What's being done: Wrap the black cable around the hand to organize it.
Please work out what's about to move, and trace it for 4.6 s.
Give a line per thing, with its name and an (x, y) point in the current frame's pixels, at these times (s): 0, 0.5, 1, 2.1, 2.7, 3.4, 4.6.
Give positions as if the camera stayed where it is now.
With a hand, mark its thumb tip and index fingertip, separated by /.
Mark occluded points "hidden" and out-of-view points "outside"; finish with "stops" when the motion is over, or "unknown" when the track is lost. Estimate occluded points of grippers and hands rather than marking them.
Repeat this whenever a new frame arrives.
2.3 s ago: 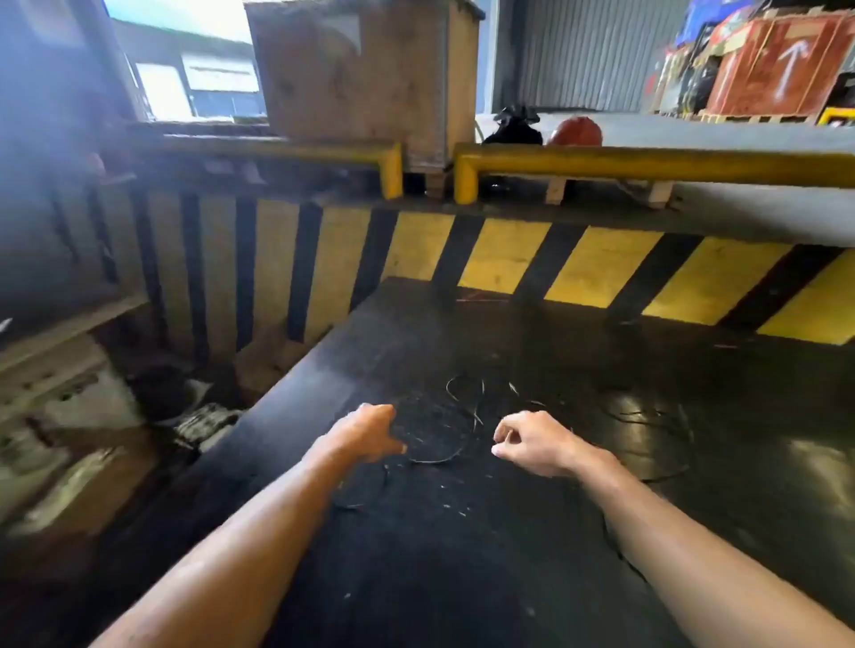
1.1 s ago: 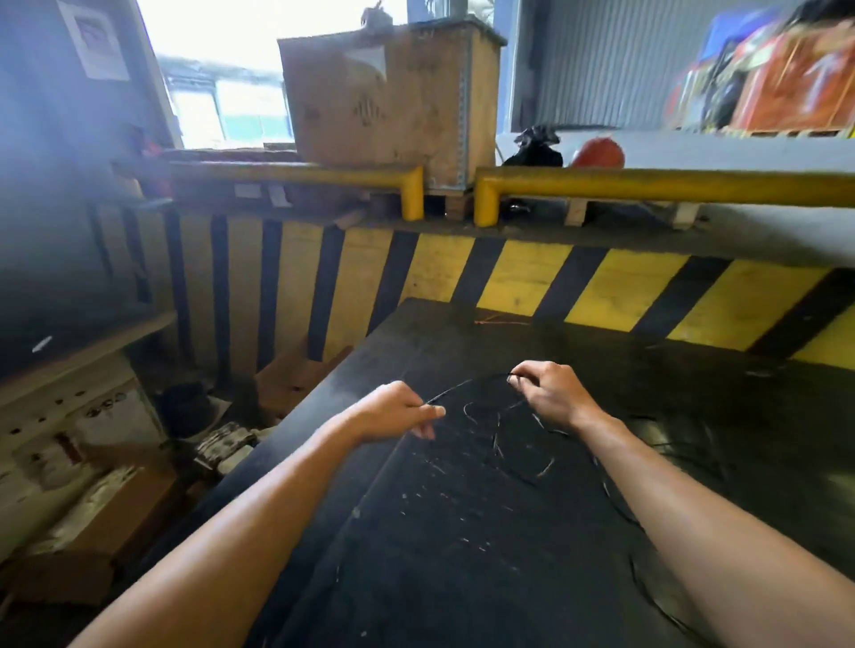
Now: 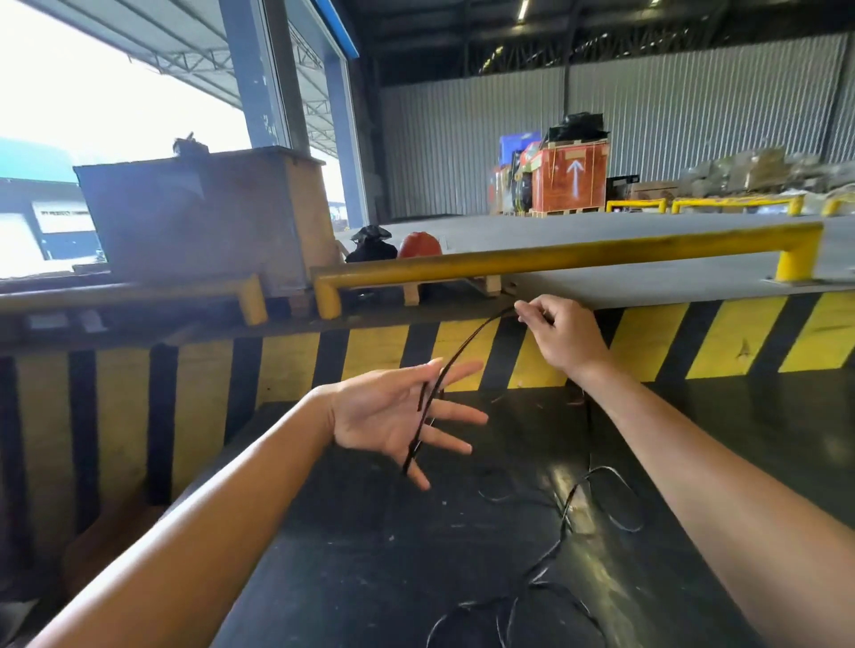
black cable: (448, 367) (370, 370) (471, 354) (431, 336) (466, 401) (405, 330) (439, 379)
left hand: (441, 362)/(482, 367) (397, 325)/(397, 324) (490, 295)/(534, 294) (459, 280)/(468, 271) (488, 351)/(518, 363) (409, 269)/(434, 267) (462, 322)/(503, 336)
right hand: (516, 303)/(518, 325) (507, 420)/(530, 435) (522, 346)/(523, 385) (460, 428)/(468, 447) (518, 285)/(517, 296) (493, 419)/(502, 442) (513, 299)/(526, 321)

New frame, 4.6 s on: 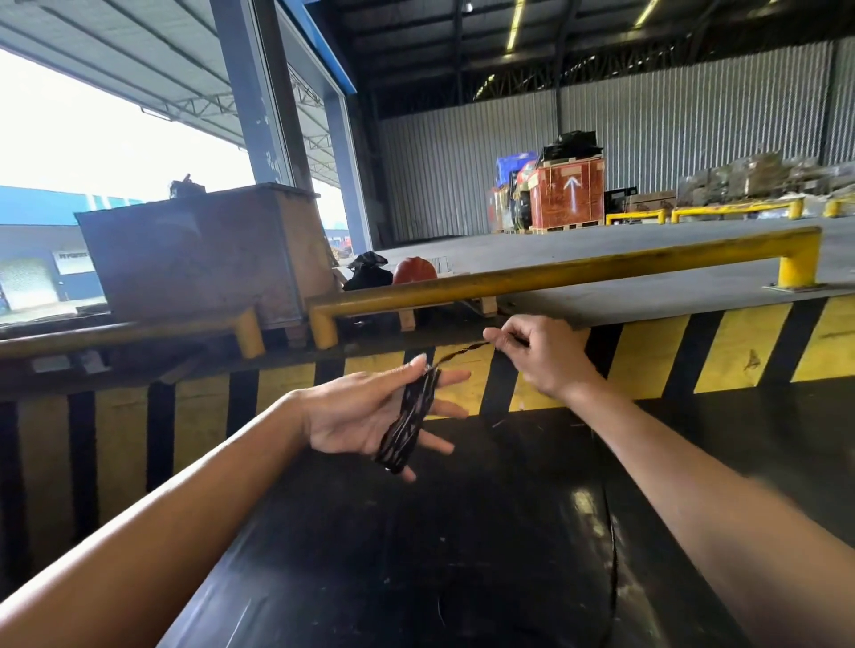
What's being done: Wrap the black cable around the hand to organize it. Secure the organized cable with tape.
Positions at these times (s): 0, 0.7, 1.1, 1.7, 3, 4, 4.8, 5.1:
black cable: (407, 418) (408, 402) (405, 293) (418, 397) (416, 437) (424, 510) outside outside
left hand: (424, 359)/(471, 371) (445, 353)/(469, 377) (378, 232)/(429, 223) (418, 329)/(477, 338) (432, 386)/(462, 405) (440, 412)/(419, 485) (649, 575)/(610, 635) outside
right hand: (483, 329)/(500, 351) (459, 334)/(470, 339) (421, 427)/(423, 458) (462, 364)/(463, 383) (413, 463)/(419, 466) (455, 469)/(441, 475) (664, 636)/(653, 637) outside

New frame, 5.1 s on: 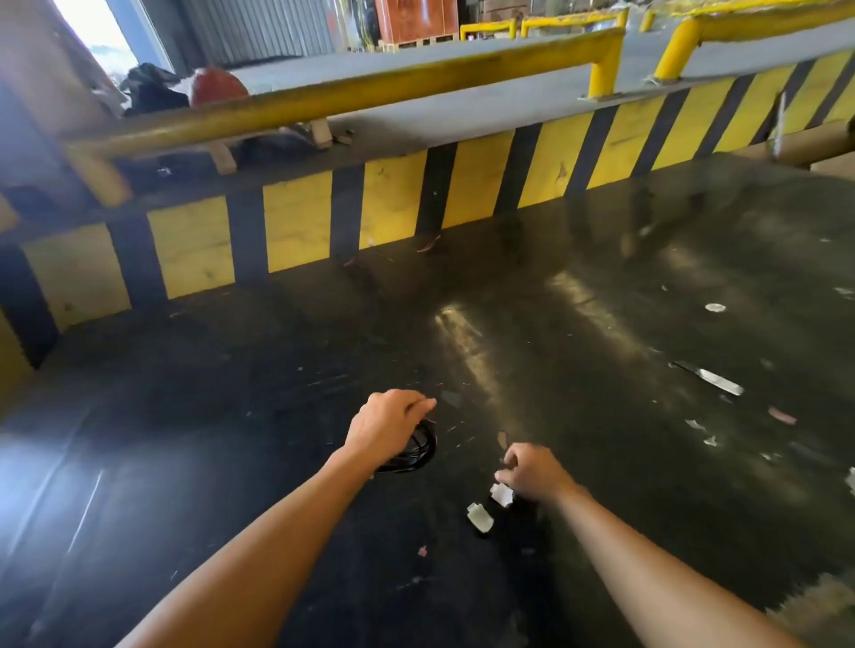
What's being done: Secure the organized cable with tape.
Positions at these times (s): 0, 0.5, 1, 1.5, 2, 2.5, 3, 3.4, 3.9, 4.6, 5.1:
black cable: (410, 448) (391, 443) (391, 262) (349, 239) (351, 236) (360, 218) (361, 225) (344, 217) (337, 226) (353, 223) (373, 239)
piece of black tape with pale backing: (502, 494) (495, 436) (411, 166) (365, 142) (384, 99) (373, 124) (345, 170) (312, 155) (308, 160) (336, 160) hidden
left hand: (433, 398)/(427, 415) (418, 404)/(421, 405) (420, 204)/(421, 224) (379, 169)/(379, 198) (382, 165)/(365, 199) (380, 141)/(361, 182) (375, 153)/(383, 176) (344, 130)/(354, 175) (331, 135)/(348, 174) (353, 152)/(351, 205) (376, 244)/(377, 224)
right hand: (498, 477)/(509, 480) (499, 443)/(503, 447) (419, 188)/(418, 186) (388, 171)/(379, 173) (409, 133)/(414, 118) (384, 174)/(389, 165) (373, 159)/(375, 171) (361, 171)/(364, 159) (336, 192)/(331, 185) (359, 177)/(368, 175) (399, 192)/(392, 204)

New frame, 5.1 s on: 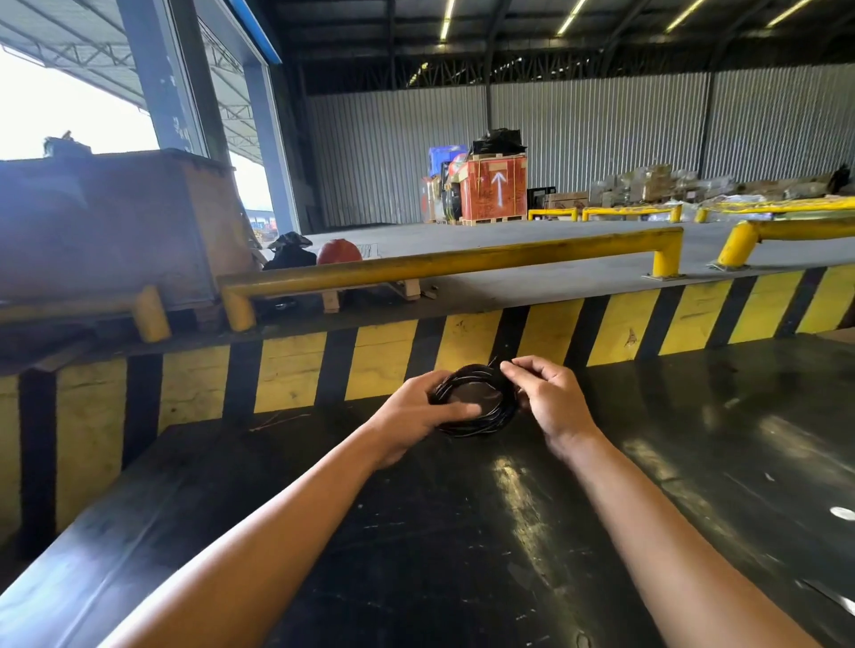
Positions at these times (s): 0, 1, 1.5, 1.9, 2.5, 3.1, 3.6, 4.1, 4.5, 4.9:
black cable: (474, 401) (440, 607) (467, 540) (460, 486) (462, 464) (469, 455) (457, 431) (482, 390) (492, 399) (500, 401)
piece of black tape with pale backing: hidden outside (496, 471) (483, 445) (479, 422) (504, 403) (490, 420) (520, 385) (521, 381) (507, 375)
left hand: (478, 406)/(478, 387) (464, 574)/(466, 547) (484, 486)/(496, 498) (467, 428)/(478, 448) (469, 414)/(482, 426) (476, 403)/(484, 420) (458, 370)/(464, 383) (472, 397)/(473, 385) (489, 401)/(474, 380) (496, 406)/(486, 372)
right hand: (501, 364)/(495, 373) outside (506, 458)/(508, 459) (488, 434)/(489, 435) (480, 425)/(478, 421) (511, 402)/(516, 380) (480, 424)/(487, 422) (499, 381)/(509, 388) (495, 374)/(501, 379) (494, 380)/(507, 385)

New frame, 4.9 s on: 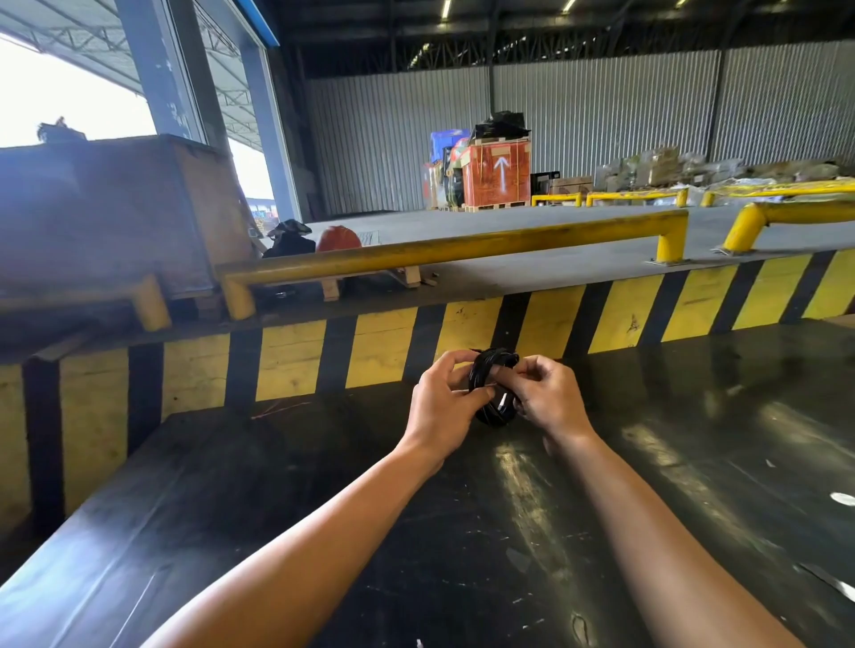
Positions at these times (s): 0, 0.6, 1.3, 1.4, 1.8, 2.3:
black cable: (494, 387) (493, 396) (487, 445) (487, 447) (477, 452) (464, 563)
piece of black tape with pale backing: (502, 361) (490, 365) (497, 411) (496, 415) (501, 420) hidden
left hand: (490, 392)/(481, 358) (489, 393)/(454, 336) (479, 430)/(486, 341) (477, 433)/(485, 346) (476, 453)/(473, 394) (441, 570)/(443, 555)
right hand: (489, 366)/(502, 371) (506, 379)/(511, 373) (495, 403)/(489, 403) (493, 407)/(493, 406) (503, 414)/(514, 416) (489, 550)/(492, 559)

